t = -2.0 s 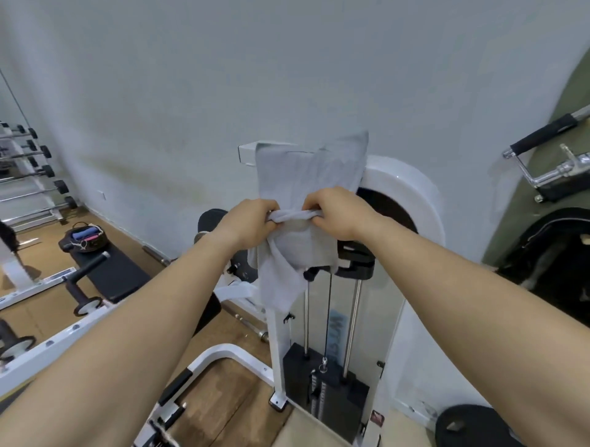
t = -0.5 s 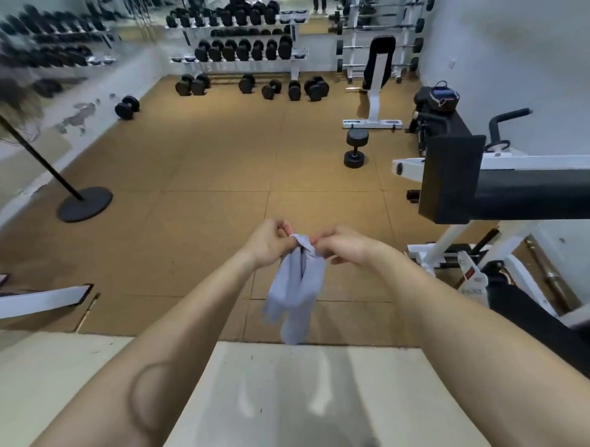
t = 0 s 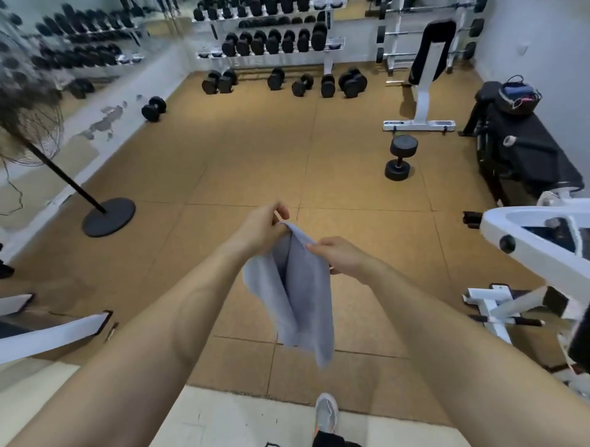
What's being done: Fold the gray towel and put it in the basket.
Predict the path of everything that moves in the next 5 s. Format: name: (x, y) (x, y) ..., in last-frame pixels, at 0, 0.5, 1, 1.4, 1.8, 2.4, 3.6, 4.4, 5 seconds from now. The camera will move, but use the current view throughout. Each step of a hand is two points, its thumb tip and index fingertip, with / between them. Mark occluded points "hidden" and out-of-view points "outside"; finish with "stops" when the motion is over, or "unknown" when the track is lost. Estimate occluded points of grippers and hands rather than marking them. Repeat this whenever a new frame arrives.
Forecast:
gray towel: (295, 288) (339, 142) (415, 81) (476, 60) (515, 48) (549, 60) (524, 115) (525, 139) (522, 130)
left hand: (283, 226)/(286, 219) (335, 110)/(331, 112) (411, 57)/(405, 58) (473, 36)/(465, 40) (514, 37)/(505, 31) (548, 44)/(545, 46) (547, 102)/(543, 104) (544, 123)/(551, 124) (532, 124)/(539, 126)
right hand: (303, 244)/(311, 256) (367, 136)/(372, 141) (445, 81)/(446, 80) (498, 63)/(496, 65) (536, 56)/(540, 55) (567, 69)/(566, 74) (564, 120)/(562, 124) (552, 144)/(564, 146) (522, 145)/(529, 150)

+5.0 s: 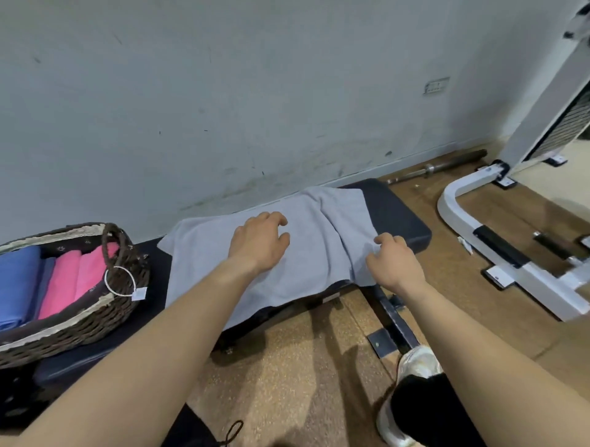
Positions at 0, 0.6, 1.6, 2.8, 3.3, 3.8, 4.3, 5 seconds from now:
gray towel: (281, 258) (305, 258) (313, 243) (294, 244) (295, 243) (291, 249) (286, 257) (309, 245)
left hand: (284, 232)/(283, 220) (351, 202)/(372, 200) (301, 228)/(302, 212) (189, 243)/(189, 246) (188, 243)/(183, 220) (181, 311)/(191, 295) (171, 325)/(165, 326) (189, 247)/(193, 233)
right hand: (371, 253)/(376, 239) (386, 234)/(382, 233) (331, 230)/(334, 212) (228, 287)/(221, 267) (229, 286)/(220, 265) (212, 313)/(204, 299) (191, 347)/(184, 314) (234, 292)/(234, 295)

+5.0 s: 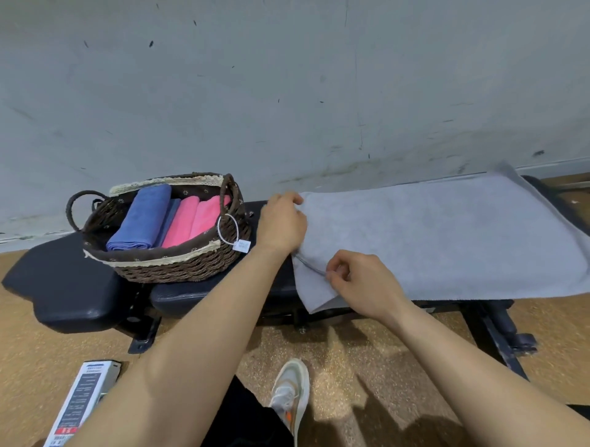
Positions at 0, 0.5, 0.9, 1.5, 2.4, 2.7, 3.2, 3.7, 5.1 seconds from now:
gray towel: (433, 240) (446, 238) (465, 235) (488, 239) (503, 245) (511, 255) (498, 248) (503, 252) (419, 277)
left hand: (293, 212)/(299, 200) (298, 205)/(294, 211) (354, 165)/(356, 168) (495, 138)/(492, 138) (530, 180)/(537, 179) (522, 211)/(528, 205) (520, 206)/(515, 198) (531, 218)/(513, 213) (342, 247)/(323, 232)
right hand: (331, 272)/(330, 275) (376, 254)/(373, 256) (463, 241)/(468, 244) outside outside (533, 205)/(519, 191) (518, 209)/(515, 207) (517, 224)/(530, 221) (532, 246)/(531, 234)

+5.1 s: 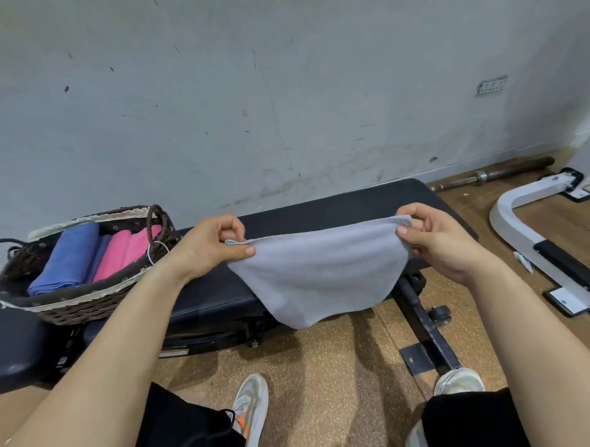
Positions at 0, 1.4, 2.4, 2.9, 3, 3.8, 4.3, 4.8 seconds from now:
gray towel: (321, 267) (320, 240) (316, 228) (318, 231) (318, 231) (319, 237) (317, 250) (313, 248)
left hand: (257, 253)/(240, 243) (254, 180)/(249, 193) (265, 247)/(261, 245) (271, 264)/(264, 261) (277, 253)/(267, 257) (302, 233)/(287, 210) (268, 248)/(243, 247) (270, 245)/(264, 246)
right hand: (394, 230)/(391, 221) (378, 169)/(374, 173) (380, 228)/(376, 224) (387, 243)/(382, 245) (380, 236)/(378, 241) (338, 230)/(348, 205) (327, 251)/(328, 226) (322, 265)/(318, 247)

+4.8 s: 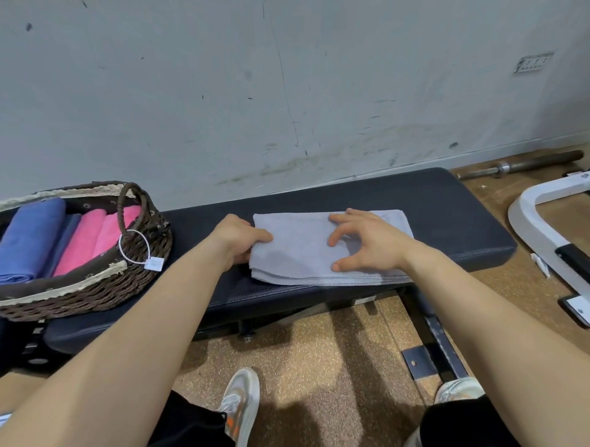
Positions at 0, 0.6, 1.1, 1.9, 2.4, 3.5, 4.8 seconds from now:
gray towel: (323, 247) (313, 243) (331, 250) (349, 256) (333, 252) (343, 251) (343, 240)
left hand: (271, 239)/(264, 240) (265, 207)/(268, 206) (329, 209)/(321, 206) (349, 217)/(356, 219) (325, 244)/(324, 212) (332, 218)/(328, 204) (307, 235)/(313, 225)
right hand: (333, 269)/(328, 245) (314, 270)/(313, 244) (373, 232)/(372, 227) (398, 216)/(390, 205) (343, 247)/(358, 214) (359, 232)/(354, 220) (382, 229)/(375, 219)

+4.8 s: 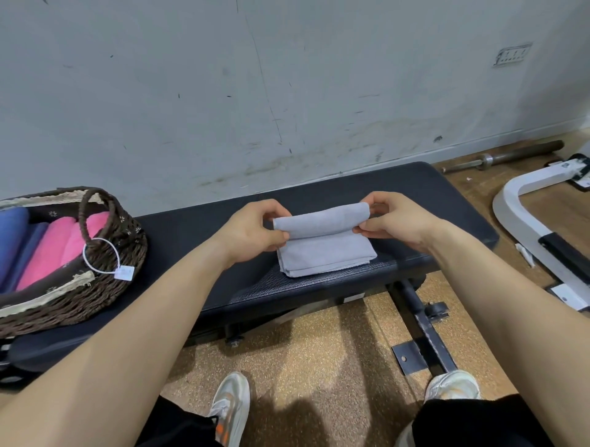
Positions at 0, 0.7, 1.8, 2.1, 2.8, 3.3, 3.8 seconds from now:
gray towel: (324, 240) (325, 248) (333, 250) (307, 263) (0, 192) (40, 248) (46, 252)
left hand: (285, 236)/(292, 225) (288, 261)/(302, 254) (333, 240)/(324, 230) (306, 271)/(297, 248) outside outside (17, 275)/(29, 227)
right hand: (363, 227)/(356, 217) (340, 220)/(355, 222) (332, 256)/(335, 230) (316, 281)/(325, 246) (9, 153)/(9, 130) (46, 209)/(45, 193) (42, 278)/(56, 233)

